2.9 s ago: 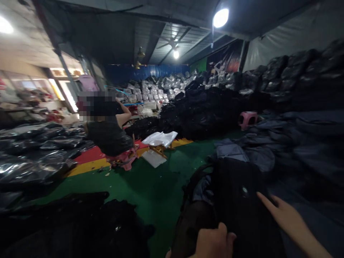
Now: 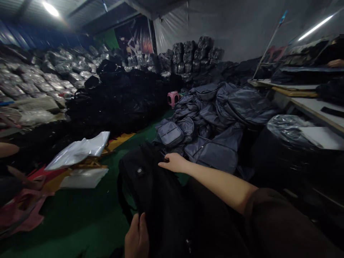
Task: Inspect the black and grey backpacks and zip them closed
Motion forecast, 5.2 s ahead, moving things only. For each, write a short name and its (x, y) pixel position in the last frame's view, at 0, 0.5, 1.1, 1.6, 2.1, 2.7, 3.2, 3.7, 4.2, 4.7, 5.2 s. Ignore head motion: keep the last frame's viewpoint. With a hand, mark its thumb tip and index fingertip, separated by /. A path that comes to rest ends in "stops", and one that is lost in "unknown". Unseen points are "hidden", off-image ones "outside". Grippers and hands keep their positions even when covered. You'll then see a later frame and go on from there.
black backpack: (155, 201) (154, 202) (150, 207) (151, 203) (157, 199) (171, 193) (160, 172) (147, 190) (146, 193) (162, 182) (167, 177)
small thread snips: (165, 158) (173, 173) (185, 180) (187, 180) (194, 181) (176, 151) (176, 124) (168, 135) (157, 147) (178, 126) (191, 127)
left hand: (144, 215)/(146, 222) (135, 214)/(139, 217) (127, 202)/(131, 211) (128, 196)/(134, 202) (127, 196)/(136, 195) (153, 208)/(161, 210) unknown
right hand: (159, 165)/(167, 165) (167, 177)/(173, 179) (176, 185)/(182, 186) (179, 177)/(187, 181) (186, 179)/(191, 183) (169, 154)/(172, 151) (160, 129)/(165, 123) unknown

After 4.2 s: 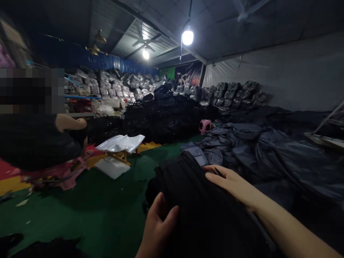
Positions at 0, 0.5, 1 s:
black backpack: (199, 209) (210, 207) (219, 205)
small thread snips: (216, 173) (229, 161) (248, 167)
left hand: (178, 205)/(173, 192) (184, 209)/(170, 224) (208, 247)/outside
right hand: (208, 173)/(204, 170) (223, 164)/(217, 160) (237, 173)/(228, 168)

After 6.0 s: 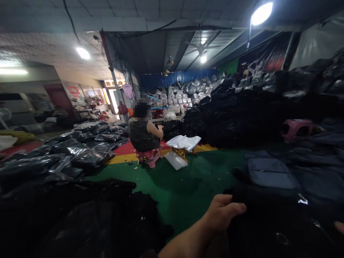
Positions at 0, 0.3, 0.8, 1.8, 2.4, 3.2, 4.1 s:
black backpack: (279, 226) outside (275, 244) (275, 229) (255, 210) (251, 212) (237, 216)
small thread snips: hidden hidden outside hidden (320, 240) (327, 238) (255, 236)
left hand: (246, 207)/(246, 213) (251, 200)/(244, 206) (232, 180)/(231, 182) (249, 208)/(247, 214) (233, 193)/(235, 196) (223, 192)/(227, 194) (202, 195)/(199, 195)

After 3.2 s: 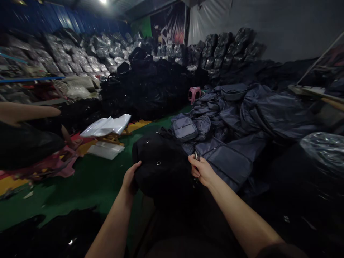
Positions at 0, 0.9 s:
black backpack: (163, 166) (154, 177)
small thread snips: (196, 157) (162, 186)
left hand: (143, 163)/(147, 162) (122, 179)/(119, 181)
right hand: (189, 157)/(193, 162) (153, 188)/(159, 192)

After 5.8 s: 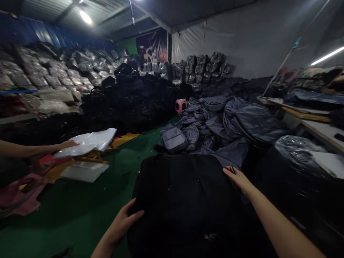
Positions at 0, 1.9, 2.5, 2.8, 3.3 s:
black backpack: (185, 204) (179, 204) (181, 208) (176, 211) (164, 219)
left hand: (143, 209)/(145, 197) (99, 209)/(103, 197) (93, 239)/(105, 222) outside/(144, 249) outside/(147, 246)
right hand: (224, 169)/(225, 167) (244, 197)/(232, 183) (245, 208)/(238, 195) (241, 209)/(232, 198) (222, 190)/(225, 192)

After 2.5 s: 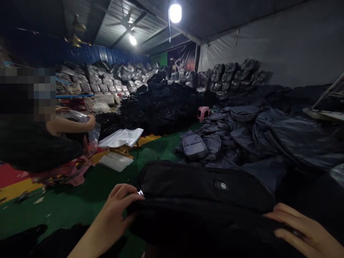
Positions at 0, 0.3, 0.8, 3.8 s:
black backpack: (204, 209) (199, 212) (187, 216) (183, 221)
left hand: (134, 211)/(144, 200) (166, 245)/(174, 230) (166, 247)/(174, 231) (130, 210)/(126, 205)
right hand: (277, 231)/(269, 216) (272, 233)/(261, 217) (250, 204)/(253, 208) (247, 202)/(254, 213)

